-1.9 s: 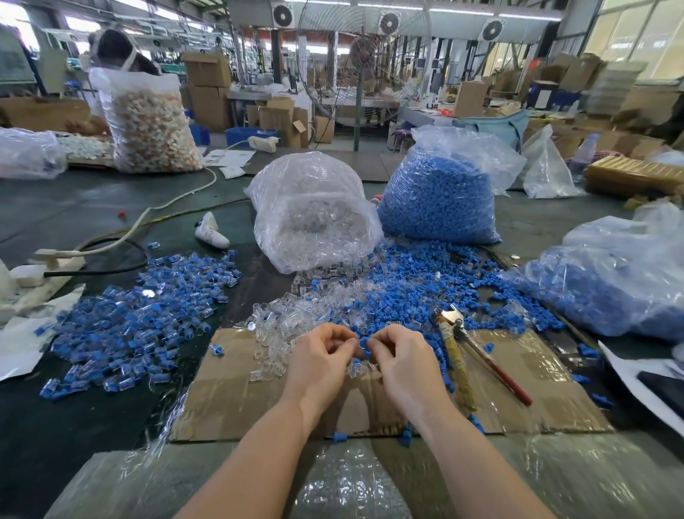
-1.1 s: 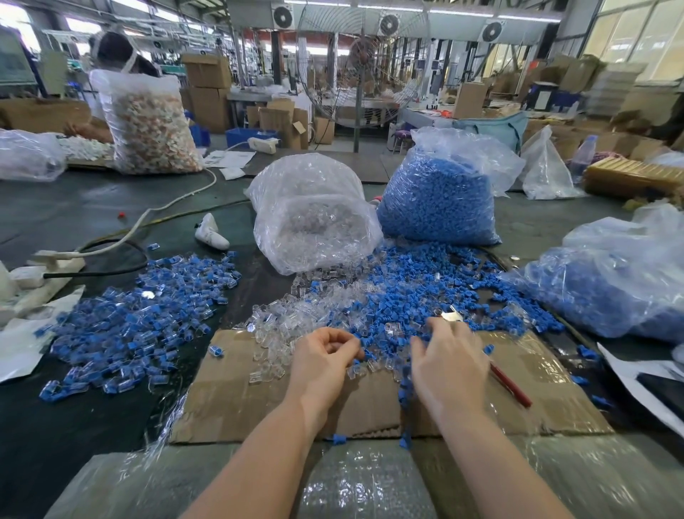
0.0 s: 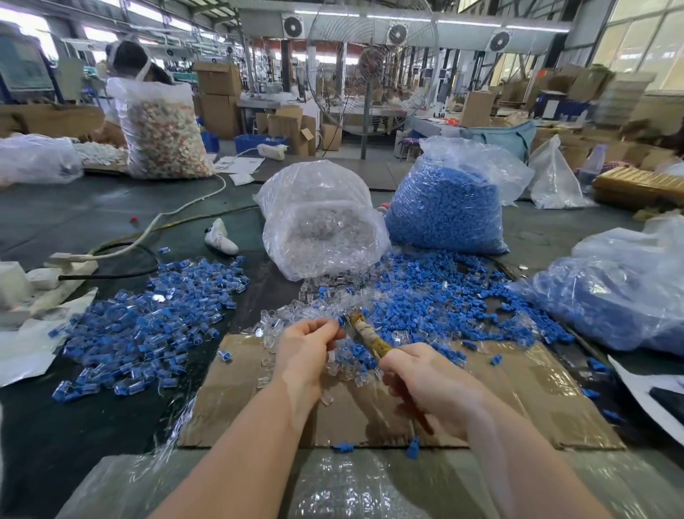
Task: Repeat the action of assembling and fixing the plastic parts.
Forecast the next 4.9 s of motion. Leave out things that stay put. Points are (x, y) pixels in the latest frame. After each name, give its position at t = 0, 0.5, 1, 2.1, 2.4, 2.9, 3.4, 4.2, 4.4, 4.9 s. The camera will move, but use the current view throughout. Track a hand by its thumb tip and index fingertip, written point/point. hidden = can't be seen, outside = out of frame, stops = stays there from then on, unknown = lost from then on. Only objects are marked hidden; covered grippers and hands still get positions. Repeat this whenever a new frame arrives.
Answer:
pliers with red and yellow handles: (383, 353) (378, 363) (379, 365) (424, 345) (453, 347) (453, 346) (453, 348) (464, 354) stops
small blue and clear plastic part: (342, 323) (334, 322) (334, 324) hidden hidden hidden (248, 358) stops
left hand: (337, 324)/(339, 327) (327, 316)/(332, 320) (328, 320)/(333, 326) (293, 321)/(295, 322) (251, 327)/(253, 321) (279, 342)/(277, 326) (365, 372)/(369, 359) (379, 386)/(380, 370) (377, 379)/(376, 366) (383, 374)/(378, 354)
right hand: (377, 362)/(387, 370) (386, 399)/(378, 383) (384, 400)/(373, 385) (419, 369)/(425, 324) (435, 357)/(464, 328) (437, 354)/(467, 326) (439, 352)/(465, 331) (416, 374)/(418, 373) (420, 368)/(411, 365) (378, 364)/(371, 362)

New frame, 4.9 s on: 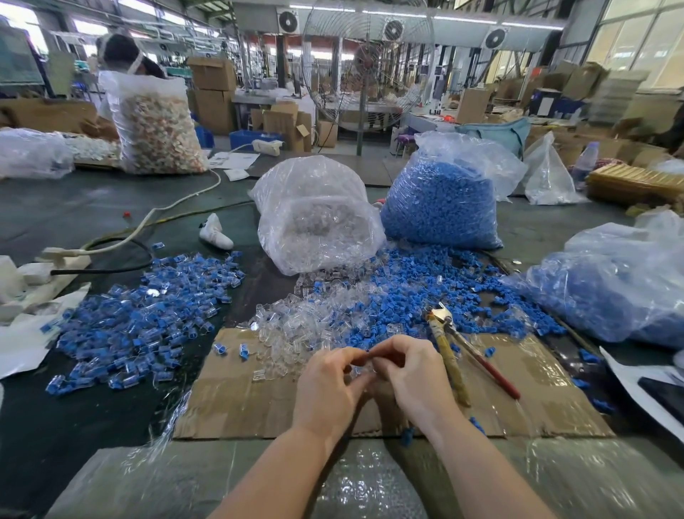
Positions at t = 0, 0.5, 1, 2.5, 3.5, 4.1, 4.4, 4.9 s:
pliers with red and yellow handles: (458, 346) (458, 346) (458, 346) (458, 346) (458, 346) (458, 346) (458, 346) (447, 336)
small blue and clear plastic part: (362, 364) (348, 364) (345, 362) (345, 351) (349, 351) (349, 352) (346, 351) (353, 341)
left hand: (378, 366)/(373, 347) (357, 357)/(360, 341) (353, 357)/(357, 355) (344, 351)/(346, 346) (349, 355)/(355, 345) (348, 356)/(349, 348) (351, 353)/(351, 347) (356, 341)/(357, 333)
right hand: (373, 356)/(366, 354) (392, 355)/(383, 355) (393, 351)/(384, 344) (357, 345)/(358, 350) (356, 341)/(354, 348) (349, 354)/(343, 350) (393, 324)/(400, 312) (437, 353)/(465, 345)

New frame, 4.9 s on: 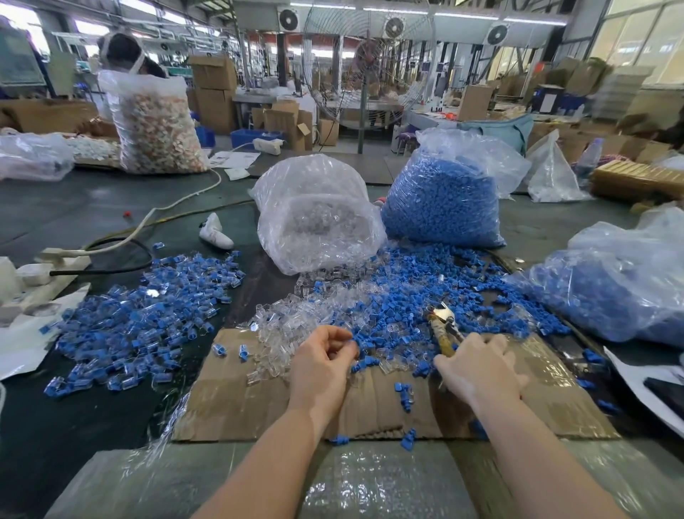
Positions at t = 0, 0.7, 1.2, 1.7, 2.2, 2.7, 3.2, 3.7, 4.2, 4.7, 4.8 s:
pliers with red and yellow handles: (449, 337) (380, 347) (370, 358) (368, 361) (370, 363) (413, 328) (451, 339) (452, 343) (465, 355) stops
small blue and clear plastic part: (353, 342) (339, 316) (334, 320) (332, 326) (334, 327) (281, 325) (246, 343) (210, 362) stops
left hand: (356, 342)/(357, 334) (336, 319)/(338, 316) (330, 322)/(332, 318) (328, 330)/(331, 326) (330, 333)/(334, 329) (276, 319)/(279, 317) (220, 339)/(227, 324) (314, 350)/(315, 338) (382, 411)/(364, 389) (390, 443)/(349, 418) (388, 438)/(349, 418)
right hand: (439, 354)/(467, 346) (388, 373)/(384, 372) (390, 391)/(372, 378) (387, 394)/(379, 383) (386, 376)/(377, 379) (406, 354)/(415, 316) (433, 349)/(465, 330) (436, 344)/(465, 337) (423, 343)/(420, 318) (406, 346)/(394, 340) (403, 347)/(393, 343)

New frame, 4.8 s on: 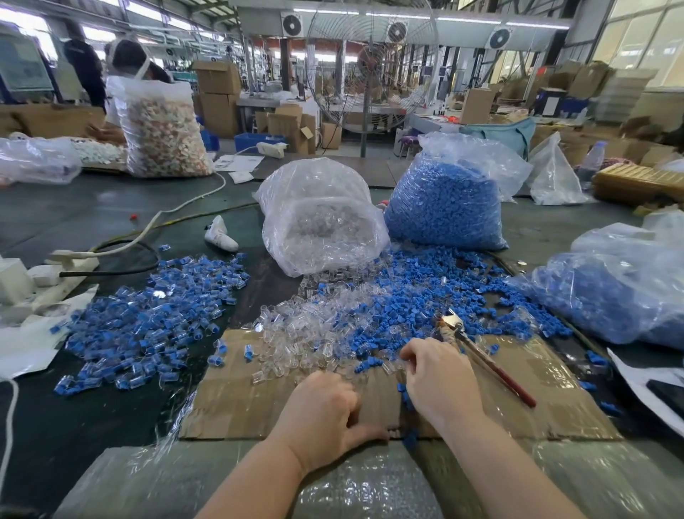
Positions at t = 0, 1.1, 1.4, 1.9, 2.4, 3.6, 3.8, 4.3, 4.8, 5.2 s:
pliers with red and yellow handles: (472, 351) (472, 351) (472, 351) (472, 351) (472, 351) (472, 351) (472, 351) (472, 351) (472, 351) (456, 337)
small blue and clear plastic part: hidden (370, 362) (372, 350) (359, 359) (356, 359) (360, 354) (361, 351) (366, 342) stops
left hand: (391, 438)/(353, 418) (379, 371)/(380, 348) (366, 363)/(373, 338) (357, 358)/(364, 343) (355, 355)/(364, 345) (357, 357)/(359, 347) (358, 354)/(364, 345) (360, 341)/(364, 334) (367, 342)/(370, 337) (362, 339)/(365, 333)
right hand: (406, 348)/(396, 343) (381, 359)/(372, 356) (384, 349)/(373, 347) (372, 348)/(365, 348) (379, 350)/(372, 345) (362, 351)/(366, 359) (364, 349)/(363, 356) (371, 342)/(364, 344) (368, 345)/(362, 334) (436, 342)/(463, 340)

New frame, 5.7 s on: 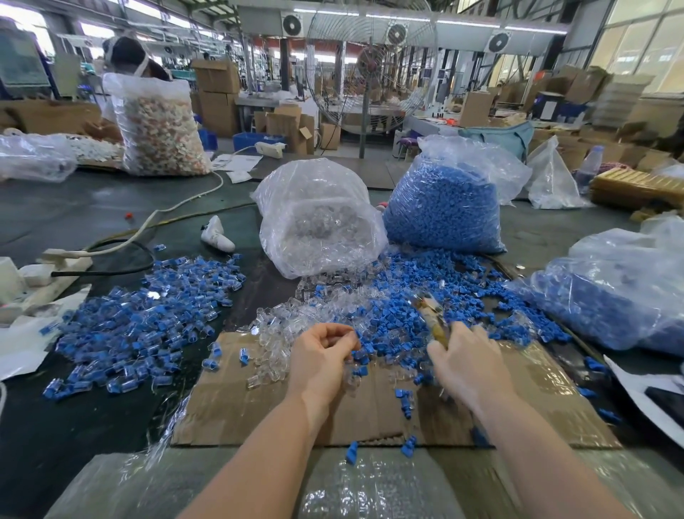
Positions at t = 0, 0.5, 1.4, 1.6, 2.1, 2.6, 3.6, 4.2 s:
pliers with red and yellow handles: (436, 326) (381, 350) (377, 356) (378, 357) (379, 361) (380, 365) (450, 344) (448, 344)
small blue and clear plastic part: (356, 336) (341, 319) (336, 322) (337, 322) (339, 327) (340, 330) hidden (222, 350)
left hand: (354, 336)/(355, 330) (334, 321)/(337, 318) (330, 322)/(334, 321) (331, 324)/(335, 323) (334, 327)/(337, 328) (334, 332)/(337, 331) (237, 340)/(238, 323) (357, 363)/(359, 353)
right hand: (432, 337)/(442, 345) (382, 362)/(382, 367) (386, 376)/(378, 373) (387, 371)/(379, 375) (388, 378)/(382, 380) (391, 374)/(380, 382) (431, 350)/(458, 353) (429, 343)/(454, 327)

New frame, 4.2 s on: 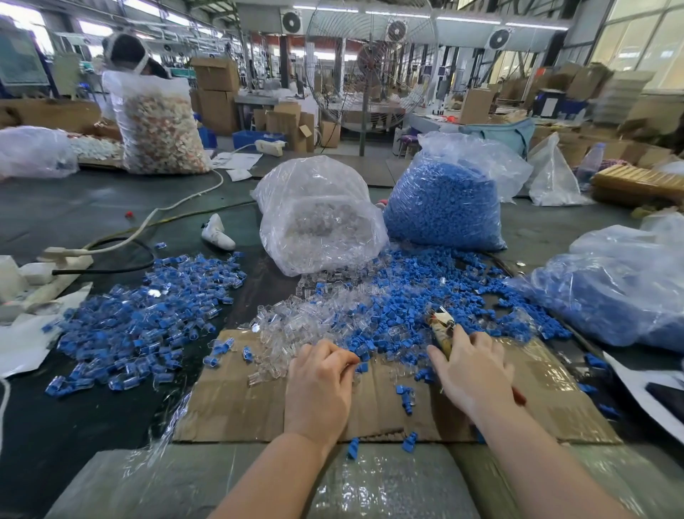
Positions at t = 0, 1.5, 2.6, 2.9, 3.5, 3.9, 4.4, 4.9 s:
pliers with red and yellow handles: (449, 340) (461, 351) stops
small blue plastic insert: (353, 448) (353, 448) (353, 448) (353, 448) (351, 452) (356, 409) (361, 364) (359, 359)
small clear plastic shell: hidden (345, 365) (359, 372) (360, 376) (352, 368) (353, 365) (351, 361) (352, 359)
left hand: (358, 360)/(359, 350) (351, 361)/(356, 345) (365, 371)/(365, 366) (368, 374)/(367, 370) (353, 368)/(360, 366) (356, 365)/(363, 355) (349, 365)/(354, 359) (352, 361)/(355, 356)
right hand: (429, 340)/(455, 324) (361, 367)/(351, 357) (383, 352)/(369, 333) (380, 356)/(364, 338) (341, 452)/(328, 445) (365, 377)/(367, 379) (365, 359)/(366, 359) (357, 356)/(365, 362)

